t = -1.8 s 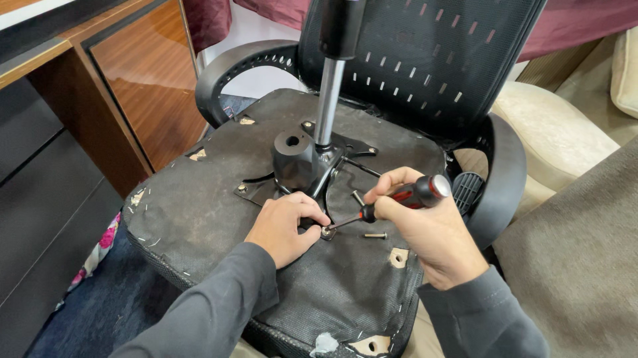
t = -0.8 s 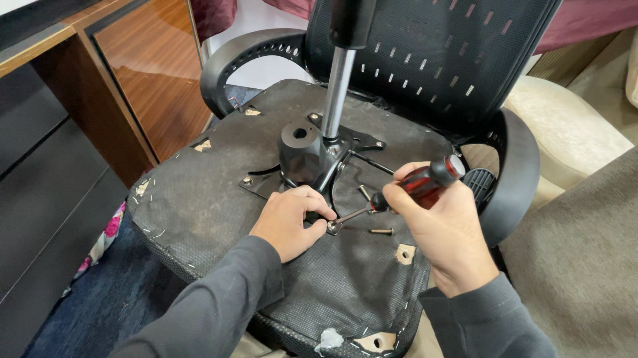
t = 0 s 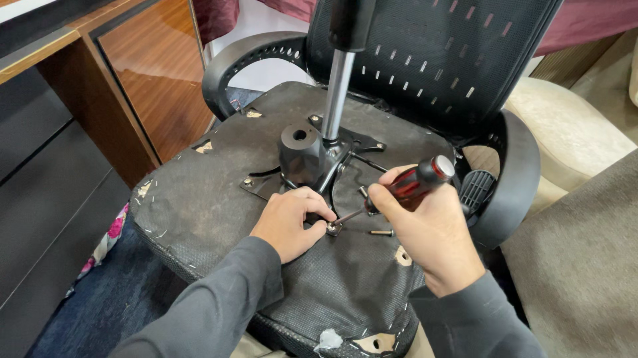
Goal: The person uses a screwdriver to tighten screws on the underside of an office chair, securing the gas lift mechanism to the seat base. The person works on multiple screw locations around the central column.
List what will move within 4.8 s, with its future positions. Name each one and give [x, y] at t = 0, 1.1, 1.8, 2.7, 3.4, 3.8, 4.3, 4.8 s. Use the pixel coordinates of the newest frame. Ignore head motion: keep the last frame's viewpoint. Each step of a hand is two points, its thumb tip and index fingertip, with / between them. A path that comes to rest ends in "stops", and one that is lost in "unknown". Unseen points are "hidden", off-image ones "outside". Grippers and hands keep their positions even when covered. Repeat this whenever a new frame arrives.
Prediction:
red and black screwdriver: [403, 188] [403, 188] [407, 185] [403, 194] [412, 199] stops
left hand: [324, 225]/[332, 219] [323, 223]/[332, 219] [324, 222]/[332, 218] [322, 224]/[331, 219] [331, 223]/[318, 223] [330, 224]/[317, 224] [331, 230]/[328, 222] [329, 229]/[327, 226]
right hand: [374, 194]/[381, 185] [376, 201]/[383, 188] [382, 187]/[388, 186] [371, 195]/[379, 191] [384, 199]/[393, 194] [389, 200]/[397, 196] [385, 199]/[395, 195] [382, 199]/[393, 194]

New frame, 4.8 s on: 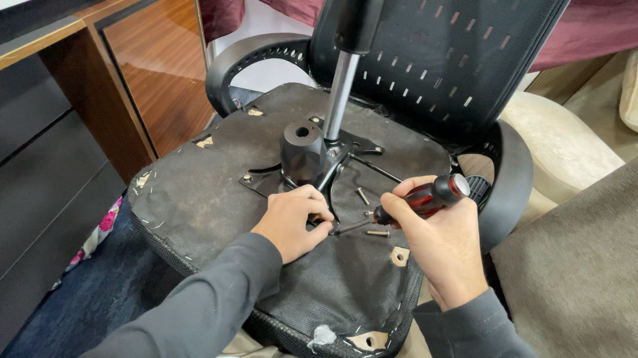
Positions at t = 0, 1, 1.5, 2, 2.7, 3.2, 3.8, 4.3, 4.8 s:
red and black screwdriver: [414, 203] [418, 195] [413, 194] [403, 187] [408, 193] [404, 196] [408, 203] [408, 194] [406, 191]
right hand: [385, 199]/[395, 195] [393, 188]/[403, 187] [384, 189]/[397, 187] [387, 198]/[398, 170] [391, 203]/[396, 184] [372, 203]/[380, 193] [377, 198]/[389, 197] [383, 199]/[394, 187] [394, 203]/[404, 169]

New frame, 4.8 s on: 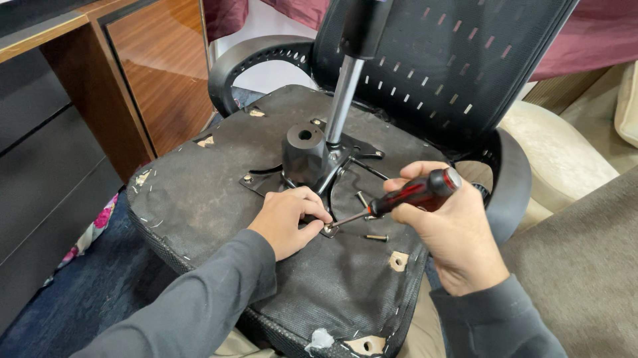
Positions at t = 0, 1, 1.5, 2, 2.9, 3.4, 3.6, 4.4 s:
red and black screwdriver: [406, 196] [403, 200] [405, 196] [403, 195] [407, 202] [408, 215] [408, 213] [415, 212]
left hand: [323, 226]/[328, 224] [323, 226]/[327, 224] [323, 226]/[328, 224] [325, 228]/[329, 225] [323, 224]/[327, 223] [318, 207]/[319, 206] [300, 188]/[282, 171] [325, 227]/[287, 155]
right hand: [394, 208]/[404, 174] [380, 204]/[395, 183] [381, 197]/[392, 186] [378, 200]/[386, 188] [379, 205]/[386, 207] [383, 233]/[378, 213] [377, 228]/[374, 210] [389, 223]/[393, 211]

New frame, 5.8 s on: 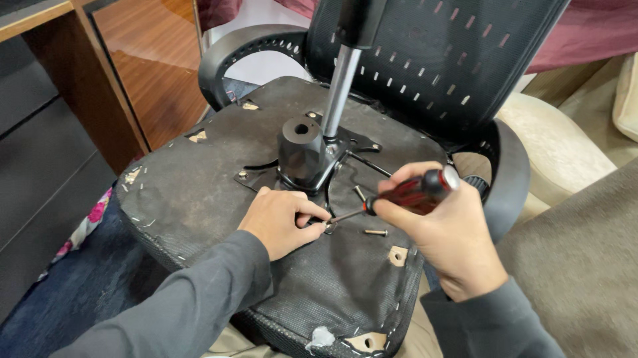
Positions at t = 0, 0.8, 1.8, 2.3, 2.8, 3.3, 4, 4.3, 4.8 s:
red and black screwdriver: [403, 195] [400, 190] [398, 186] [401, 191] [419, 193] [420, 196] [411, 197] [410, 195] [400, 188]
right hand: [381, 207]/[394, 184] [383, 205]/[387, 178] [382, 199]/[384, 174] [367, 197]/[377, 187] [387, 193]/[395, 188] [391, 191]/[396, 188] [381, 192]/[390, 188] [382, 190]/[389, 187] [368, 203]/[379, 180]

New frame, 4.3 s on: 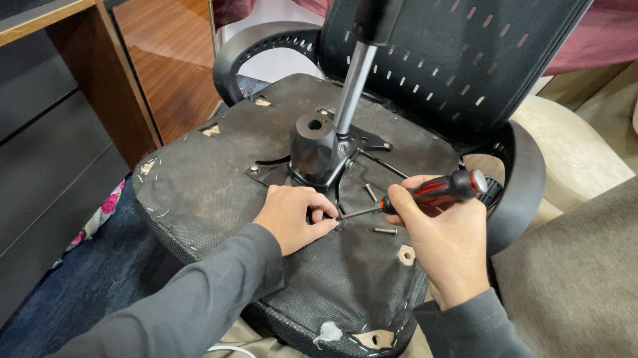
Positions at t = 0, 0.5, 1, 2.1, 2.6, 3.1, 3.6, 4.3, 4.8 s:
right hand: [395, 189]/[401, 187] [381, 202]/[393, 180] [386, 200]/[402, 191] [395, 194]/[411, 188] [403, 191]/[415, 188] [398, 202]/[411, 186] [400, 200]/[415, 176] [407, 199]/[425, 174] [407, 213]/[416, 174]

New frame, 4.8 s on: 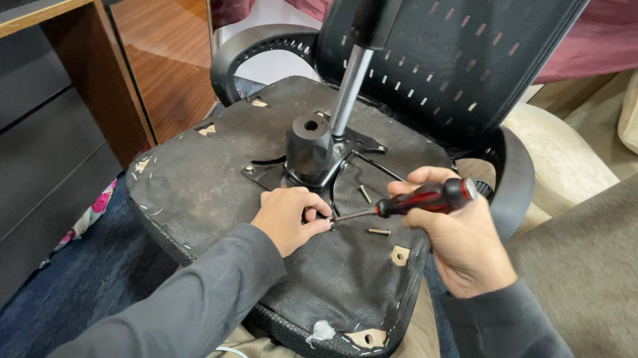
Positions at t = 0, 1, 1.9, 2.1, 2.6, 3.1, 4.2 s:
red and black screwdriver: [415, 201] [435, 197] [451, 204] [465, 202] [473, 204] [481, 204] [476, 214]
silver screw: [332, 221] [340, 219] [367, 225] [388, 218] stops
left hand: [327, 227]/[326, 218] [331, 230]/[332, 224] [351, 227]/[348, 224] [358, 216]/[360, 209] [281, 320]/[314, 253] [352, 293]/[367, 236] [308, 207]/[282, 151]
right hand: [403, 219]/[412, 180] [414, 192]/[423, 185] [428, 203]/[440, 191] [439, 200]/[451, 188] [449, 200]/[457, 193] [459, 196]/[470, 192] [443, 205]/[458, 208]

